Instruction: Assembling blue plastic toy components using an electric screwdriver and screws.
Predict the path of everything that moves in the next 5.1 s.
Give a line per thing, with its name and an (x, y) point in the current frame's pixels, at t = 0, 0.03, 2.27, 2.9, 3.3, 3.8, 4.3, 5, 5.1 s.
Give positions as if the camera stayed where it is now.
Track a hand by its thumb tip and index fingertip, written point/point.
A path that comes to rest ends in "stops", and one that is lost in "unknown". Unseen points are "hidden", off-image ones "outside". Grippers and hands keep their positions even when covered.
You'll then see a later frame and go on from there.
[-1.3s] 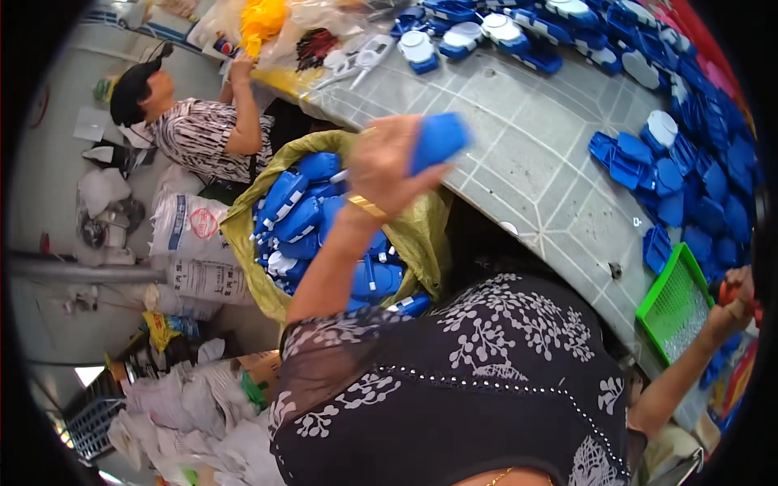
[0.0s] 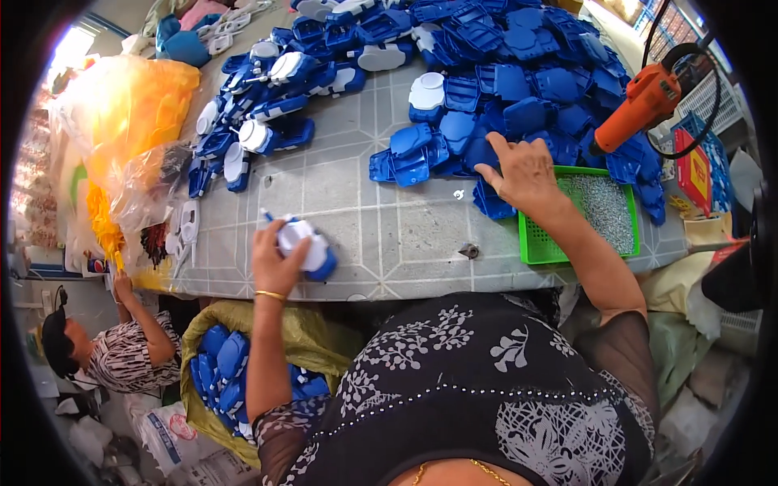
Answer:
blue and white toy body with antenna: (304, 247) (317, 246) (421, 249) (419, 250) (420, 249) (433, 247) stops
orange electric screwdriver: (637, 109) (637, 109) (637, 109) (637, 109) (637, 109) (637, 109) (655, 140) (639, 181) (638, 181)
left hand: (305, 242)/(279, 221) (318, 240)/(296, 221) (448, 269)/(428, 218) (446, 272)/(430, 218) stops
right hand: (492, 167)/(496, 145) (489, 168)/(493, 145) (474, 255)/(463, 220) (474, 259)/(459, 229) (475, 258)/(457, 231) (552, 202)/(565, 185) (626, 127)/(627, 123) (596, 167)/(605, 175) (596, 167)/(605, 176)

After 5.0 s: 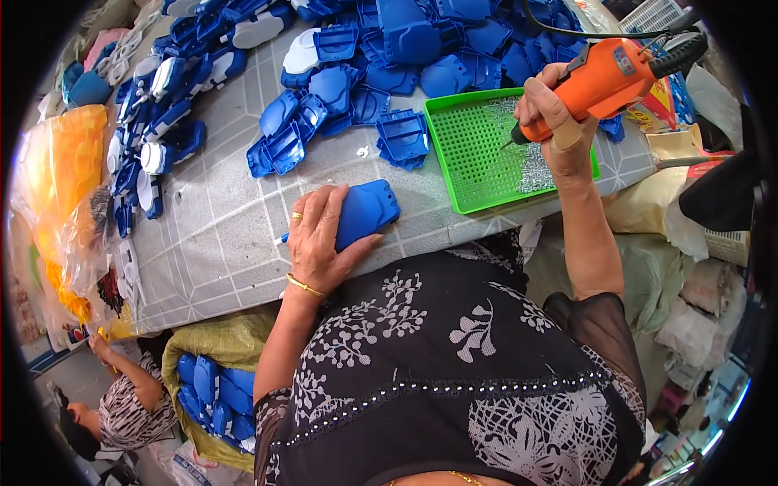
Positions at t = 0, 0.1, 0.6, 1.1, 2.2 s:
orange electric screwdriver: (588, 90) (586, 89) (596, 87) (296, 167) (278, 184)
small silver screw: (502, 147) (501, 148) (486, 147) (369, 205) (360, 201)
right hand: (526, 83)/(541, 91) (527, 83)/(541, 93) (550, 72)/(562, 86) (413, 126)/(436, 107) (399, 141)/(425, 130)

